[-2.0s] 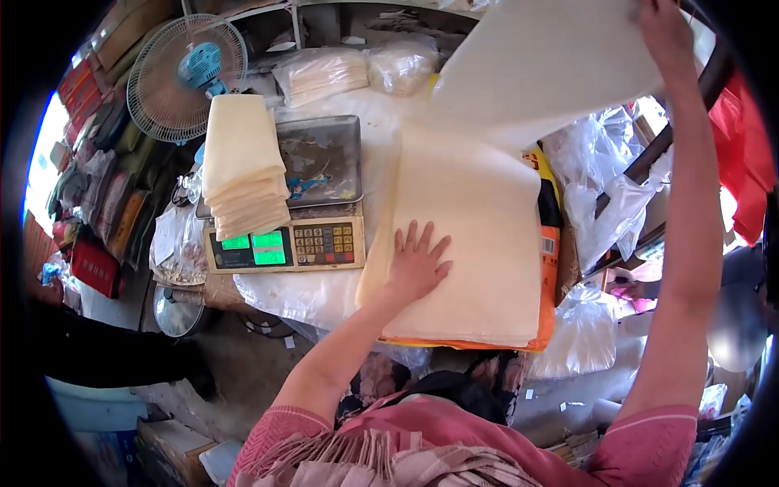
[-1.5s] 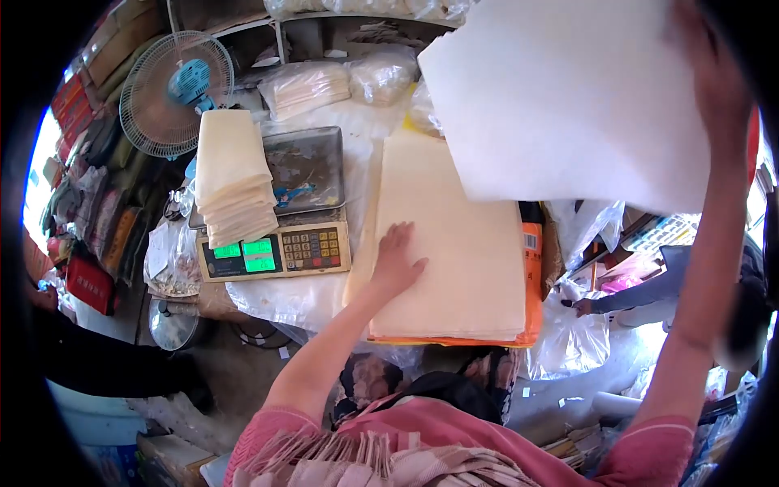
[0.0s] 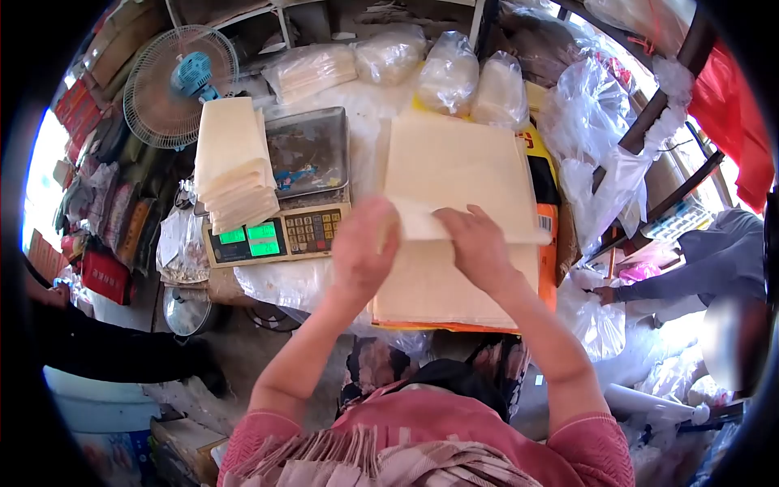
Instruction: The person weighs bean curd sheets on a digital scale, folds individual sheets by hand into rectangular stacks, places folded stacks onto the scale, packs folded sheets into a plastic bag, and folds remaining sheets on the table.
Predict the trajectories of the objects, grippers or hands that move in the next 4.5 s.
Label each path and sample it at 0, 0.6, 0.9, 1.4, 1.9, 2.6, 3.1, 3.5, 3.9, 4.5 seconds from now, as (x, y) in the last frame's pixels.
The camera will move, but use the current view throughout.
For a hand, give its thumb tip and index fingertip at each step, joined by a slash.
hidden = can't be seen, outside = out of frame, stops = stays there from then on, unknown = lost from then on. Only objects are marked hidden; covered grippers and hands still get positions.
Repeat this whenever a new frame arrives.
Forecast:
cream bean curd sheet: (444, 222) (455, 231) (453, 239) (457, 236) (262, 92) (229, 129) stops
cream bean curd sheet: hidden hidden hidden hidden (444, 218) (444, 218) (445, 213) (452, 186) (448, 207) (445, 217)
left hand: (389, 235)/(377, 207) (428, 274)/(419, 231) (408, 260)/(404, 242) (435, 239)/(424, 206) (253, 144)/(223, 103) (240, 237)/(226, 222) (403, 317)/(408, 292) (340, 282)/(338, 267) (324, 272)/(317, 258) (349, 288)/(352, 267)
right hand: (457, 245)/(438, 217) (495, 260)/(510, 235) (494, 283)/(499, 245) (491, 239)/(497, 213) (469, 274)/(473, 245) (412, 320)/(406, 300) (428, 299)/(423, 282) (484, 238)/(480, 228) (453, 290)/(450, 285) (494, 283)/(475, 273)

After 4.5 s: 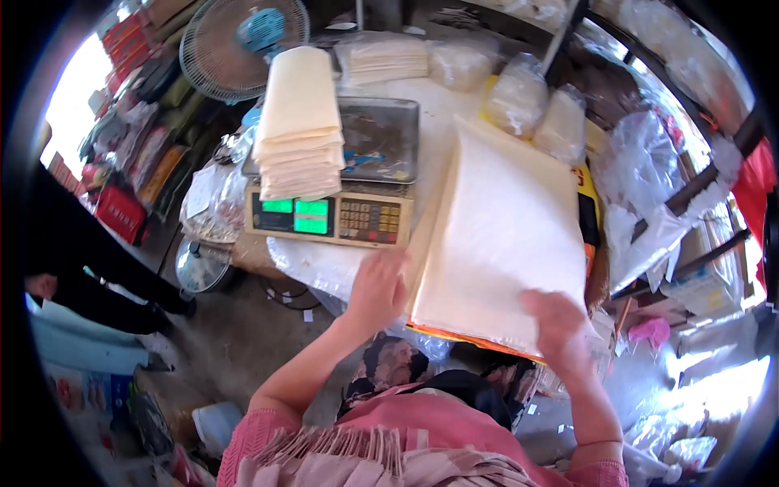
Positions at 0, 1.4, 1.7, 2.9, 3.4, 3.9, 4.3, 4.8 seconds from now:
cream bean curd sheet: (505, 237) (501, 230) (489, 249) (467, 236) (303, 102) (302, 84) stops
cream bean curd sheet: hidden hidden hidden hidden (498, 241) (498, 241) (503, 241) (561, 188)
left hand: (399, 286)/(408, 267) (451, 241)/(435, 205) (439, 286)/(436, 267) (461, 263)/(437, 219) (278, 111)/(276, 105) (311, 177)/(299, 142) (402, 301)/(414, 302) (443, 319)/(448, 299)
right hand: (546, 312)/(532, 298) (529, 268)/(522, 246) (532, 298)/(532, 292) (493, 295)/(501, 268) (501, 303)/(504, 281) (452, 327)/(453, 308) (460, 315)/(462, 305) (605, 187)/(605, 190)

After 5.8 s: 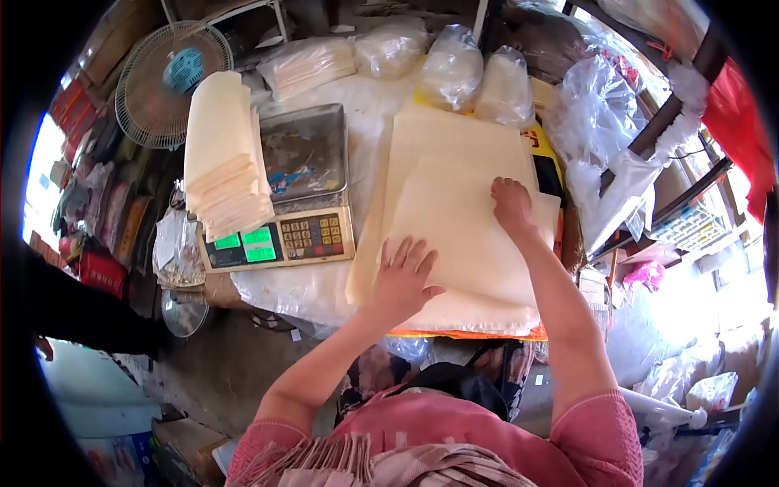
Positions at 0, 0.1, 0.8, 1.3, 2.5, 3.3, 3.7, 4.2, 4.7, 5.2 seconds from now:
cream bean curd sheet: (469, 234) (469, 232) (424, 252) (446, 242) (418, 177) hidden hidden hidden hidden hidden
stack of folded bean curd sheets: (228, 158) (228, 158) (228, 158) (228, 158) (228, 158) (338, 160) (470, 221) (490, 179) (493, 205) (469, 187)
left hand: (436, 285)/(431, 250) (437, 287)/(432, 253) (379, 262)/(352, 225) (405, 288)/(408, 253) (342, 269)/(323, 241) (283, 214)/(303, 200) (408, 207)/(415, 211) (428, 183)/(448, 179) (446, 210)/(452, 190) (428, 212)/(437, 210)
right hand: (500, 197)/(498, 191) (501, 199)/(499, 188) (486, 299)/(464, 278) (486, 281)/(498, 230) (421, 194)/(430, 151) (381, 184)/(377, 152) (528, 225)/(516, 214) (538, 205)/(523, 179) (528, 218)/(515, 191) (452, 215)/(462, 188)

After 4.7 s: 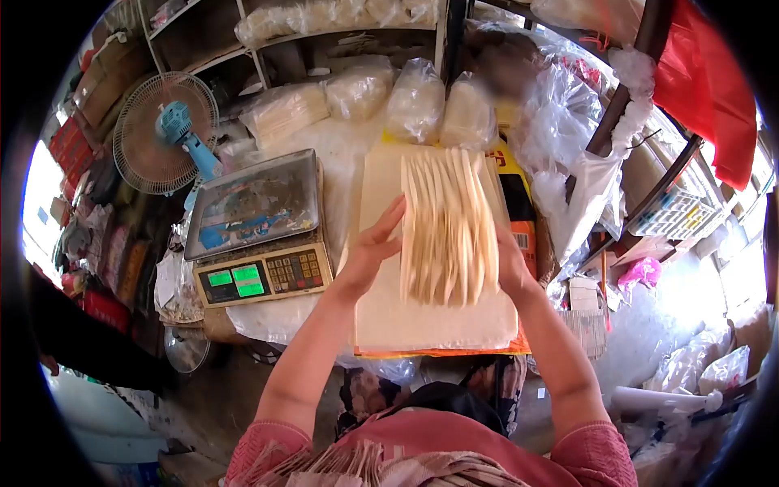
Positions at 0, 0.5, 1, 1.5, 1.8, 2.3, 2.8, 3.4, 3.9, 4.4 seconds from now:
stack of folded bean curd sheets: (448, 226) (430, 213) (422, 220) (426, 218) (419, 215) stops
clear plastic bag: hidden hidden hidden (588, 217) (586, 231) (463, 320) (408, 326) (426, 339) (377, 326) (452, 294)
left hand: (401, 236)/(408, 217) (394, 241)/(405, 238) (457, 234)/(447, 207) (462, 243)/(452, 214) (465, 243)/(455, 213) (438, 281)/(443, 278) (369, 290)/(360, 267) (356, 313)/(356, 327) (382, 331)/(376, 313) (354, 264)/(363, 267)
right hand: (476, 234)/(466, 211) (410, 240)/(417, 215) (541, 229)/(544, 226) (582, 235)/(585, 243) (579, 259)/(586, 265) (517, 334)/(512, 326) (445, 318)/(445, 319) (488, 304)/(492, 292) (434, 377)/(434, 367) (496, 252)/(484, 249)

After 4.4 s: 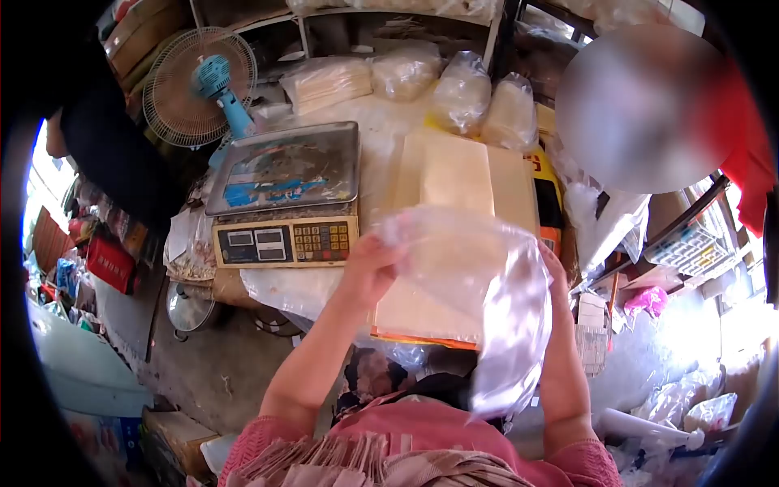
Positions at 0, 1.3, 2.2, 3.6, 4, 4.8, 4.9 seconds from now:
stack of folded bean curd sheets: (456, 192) (479, 282) (483, 222) (455, 197) stops
clear plastic bag: (487, 286) (512, 318) (488, 228) (455, 201) (453, 211) stops
left hand: (395, 242)/(403, 246) (471, 273)/(461, 247) (460, 235)/(462, 219) (452, 291)/(449, 292) (416, 282)/(417, 276) (456, 293)/(447, 291) (456, 292)/(447, 290)
right hand: (533, 252)/(520, 248) (505, 298)/(494, 285) (500, 245)/(492, 241) (476, 271)/(479, 269) (507, 286)/(509, 302) (466, 298)/(468, 286) (464, 299)/(462, 288)

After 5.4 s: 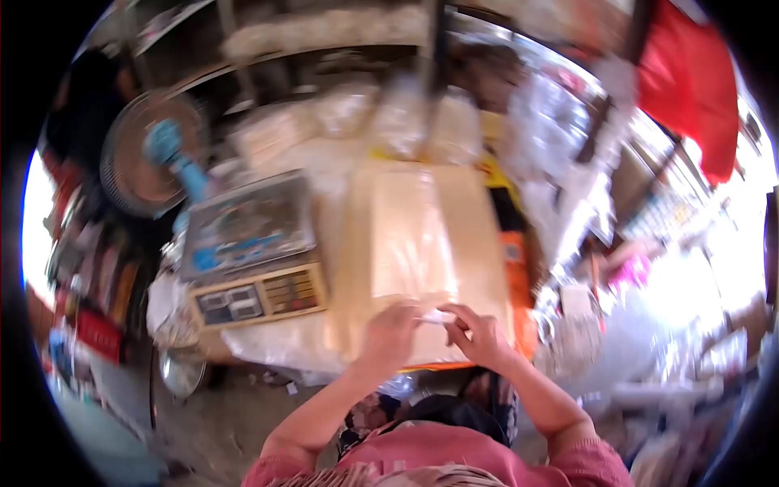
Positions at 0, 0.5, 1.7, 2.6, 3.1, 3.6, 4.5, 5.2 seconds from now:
stack of folded bean curd sheets: (411, 237) (411, 237) (411, 237) (411, 237) (411, 237) (453, 254) (425, 223) (459, 233)
clear plastic bag: (414, 247) (413, 226) (413, 226) (413, 226) (413, 226) (451, 255) (424, 223) (459, 233)
clear plastic bag: hidden (576, 223) (426, 368) (399, 339) (461, 296) (486, 269) (447, 201) (466, 235)
left hand: (417, 326)/(420, 319) (429, 316)/(430, 294) (403, 324)/(400, 305) (349, 292)/(352, 303) (349, 268)/(356, 273) (395, 286)/(404, 294) (351, 233)/(362, 238) (407, 271)/(407, 265)
right hand: (457, 325)/(452, 312) (563, 239)/(574, 237) (434, 348)/(438, 351) (429, 396)/(441, 374) (515, 263)/(493, 259) (504, 234)/(488, 224) (491, 211)/(481, 212) (450, 253)/(445, 250)

